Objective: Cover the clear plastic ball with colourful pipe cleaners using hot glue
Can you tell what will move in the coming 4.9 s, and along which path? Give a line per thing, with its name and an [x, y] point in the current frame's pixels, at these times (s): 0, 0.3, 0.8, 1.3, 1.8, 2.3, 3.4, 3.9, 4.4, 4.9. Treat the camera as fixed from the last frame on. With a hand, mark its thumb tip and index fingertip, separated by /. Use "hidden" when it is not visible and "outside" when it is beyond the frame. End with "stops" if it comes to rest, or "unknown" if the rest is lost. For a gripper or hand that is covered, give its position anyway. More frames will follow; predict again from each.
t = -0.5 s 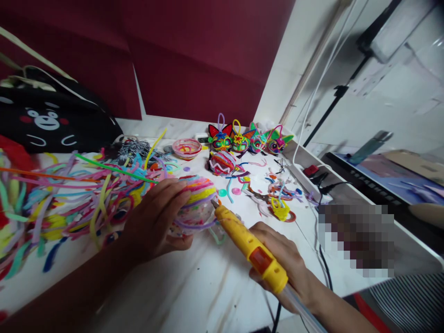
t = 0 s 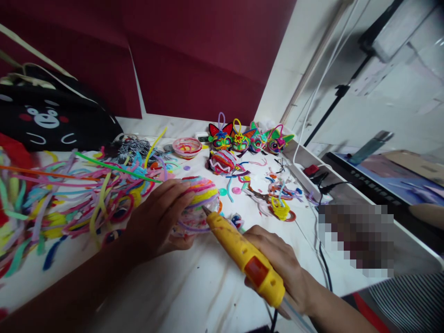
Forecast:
yellow hot glue gun: [247, 259] [242, 264] [253, 251] [255, 243] [250, 256] [240, 264] [236, 266] [251, 253] [253, 246] [259, 235]
purple pipe cleaner: [197, 230] [196, 235] [195, 228] [196, 228] [197, 233] [196, 238] [195, 239] [199, 233] [201, 231] [204, 224]
left hand: [193, 223]/[196, 195] [193, 227]/[195, 198] [192, 221]/[190, 191] [191, 221]/[190, 191] [191, 222]/[193, 192] [199, 238]/[196, 199] [200, 235]/[200, 200] [190, 223]/[193, 193] [191, 221]/[190, 189] [191, 219]/[186, 185]
right hand: [246, 284]/[236, 260] [243, 291]/[233, 265] [250, 274]/[241, 250] [257, 269]/[246, 248] [249, 277]/[240, 254] [242, 290]/[235, 269] [240, 292]/[233, 272] [251, 275]/[243, 254] [253, 269]/[245, 247] [261, 261]/[252, 243]

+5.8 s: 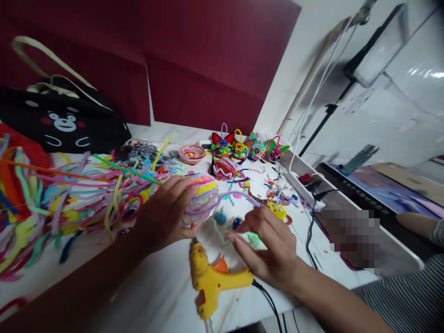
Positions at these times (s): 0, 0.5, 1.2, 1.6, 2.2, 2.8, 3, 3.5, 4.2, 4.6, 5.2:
clear plastic ball with pipe cleaner stripes: [197, 200] [197, 202] [198, 203] [197, 205] [198, 206] [198, 208] [198, 209] [202, 209] [205, 206] stops
purple pipe cleaner: [219, 198] [202, 221] [208, 201] [208, 201] [211, 199] [212, 199] [212, 198] [216, 194] [215, 187] stops
left hand: [198, 213]/[200, 187] [199, 217]/[202, 190] [200, 217]/[202, 192] [201, 219]/[207, 209] [198, 219]/[208, 207] [195, 220]/[202, 205] [195, 224]/[202, 201] [199, 228]/[196, 184] [199, 222]/[206, 188] [204, 222]/[208, 189] [205, 223]/[212, 194]
right hand: [234, 238]/[235, 240] [212, 220]/[209, 212] [214, 201]/[218, 208] [215, 199]/[221, 203] [221, 193]/[226, 198] [222, 198]/[230, 196] [225, 203]/[229, 195] [230, 198]/[220, 192] [223, 191]/[223, 191] [219, 189]/[223, 192] [216, 187]/[222, 195]

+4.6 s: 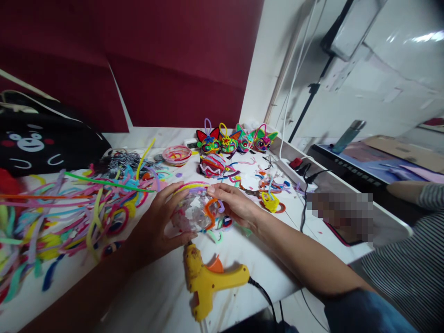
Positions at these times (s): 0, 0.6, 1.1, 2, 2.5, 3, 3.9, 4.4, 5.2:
clear plastic ball with pipe cleaner stripes: [192, 210] [192, 210] [190, 214] [190, 213] [189, 213] [187, 211] [183, 207] [184, 208] [187, 210]
purple pipe cleaner: [198, 189] [197, 190] [198, 193] [198, 199] [201, 198] [199, 200] [197, 194] stops
left hand: [192, 225]/[189, 192] [193, 226]/[195, 196] [193, 230]/[189, 192] [192, 225]/[192, 194] [193, 227]/[190, 201] [190, 227]/[190, 204] [185, 222]/[182, 198] [190, 221]/[186, 198] [191, 225]/[187, 201]
right hand: [200, 190]/[209, 191] [197, 188]/[208, 195] [191, 194]/[207, 197] [199, 212]/[201, 201] [209, 200]/[204, 205] [212, 195]/[208, 203] [215, 192]/[213, 198] [221, 191]/[217, 195] [219, 192]/[223, 202]

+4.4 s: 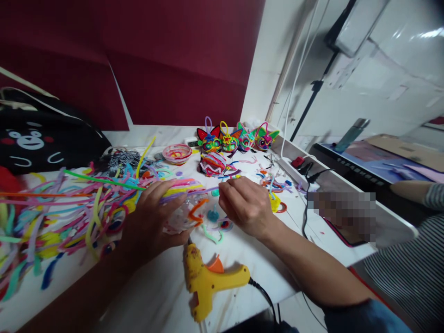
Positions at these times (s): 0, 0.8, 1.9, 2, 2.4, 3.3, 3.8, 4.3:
left hand: [190, 220]/[185, 197] [191, 225]/[187, 200] [188, 223]/[182, 199] [188, 223]/[183, 198] [190, 226]/[184, 199] [193, 223]/[187, 202] [192, 221]/[180, 194] [197, 228]/[185, 198]
right hand: [221, 191]/[218, 194] [220, 191]/[223, 201] [222, 189]/[215, 194] [220, 191]/[214, 196] [216, 196]/[216, 204] [214, 197]/[213, 200] [212, 194]/[208, 197] [213, 195]/[214, 202]

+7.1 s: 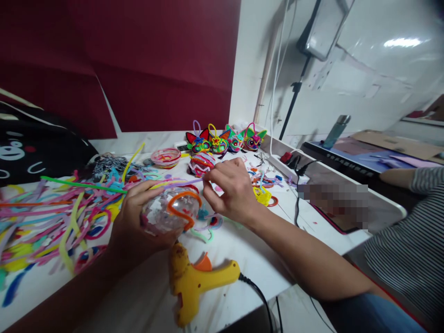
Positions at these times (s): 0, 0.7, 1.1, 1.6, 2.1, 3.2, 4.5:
left hand: [181, 222]/[163, 188] [180, 223]/[162, 189] [180, 224]/[162, 189] [180, 224]/[161, 188] [180, 223]/[161, 188] [179, 223]/[158, 189] [178, 224]/[154, 190]
right hand: [204, 180]/[206, 190] [190, 186]/[190, 180] [193, 183]/[190, 182] [208, 179]/[203, 187] [201, 181]/[199, 187] [201, 188]/[202, 190] [196, 191]/[199, 193]

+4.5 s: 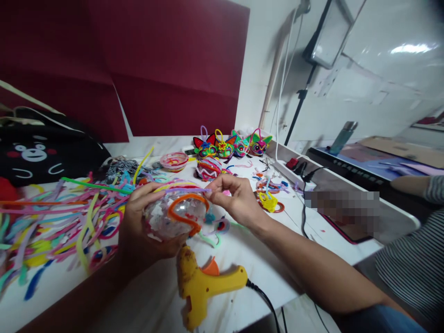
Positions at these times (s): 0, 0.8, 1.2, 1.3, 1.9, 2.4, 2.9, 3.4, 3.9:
clear plastic ball with pipe cleaner stripes: [175, 211] [176, 215] [176, 210] [176, 211] [168, 206] [154, 196] [168, 201] [178, 207] [181, 209]
yellow hot glue gun: [201, 284] [201, 284] [201, 284] [201, 284] [198, 284] [239, 268] [244, 205] [237, 215] [233, 224]
purple pipe cleaner: [191, 190] [193, 194] [190, 195] [191, 196] [184, 199] [170, 190] [184, 208] [193, 221] [195, 230]
left hand: [188, 226]/[167, 192] [192, 232]/[170, 197] [189, 225]/[168, 196] [191, 225]/[168, 197] [182, 223]/[160, 201] [171, 211]/[143, 193] [177, 223]/[161, 212] [183, 232]/[168, 221] [184, 235]/[172, 225]
right hand: [206, 195]/[208, 197] [213, 200]/[213, 205] [208, 197]/[208, 204] [211, 201]/[211, 206] [224, 311]/[199, 269] [250, 279]/[233, 259] [243, 227]/[235, 227] [236, 238]/[232, 238] [235, 249]/[218, 232]

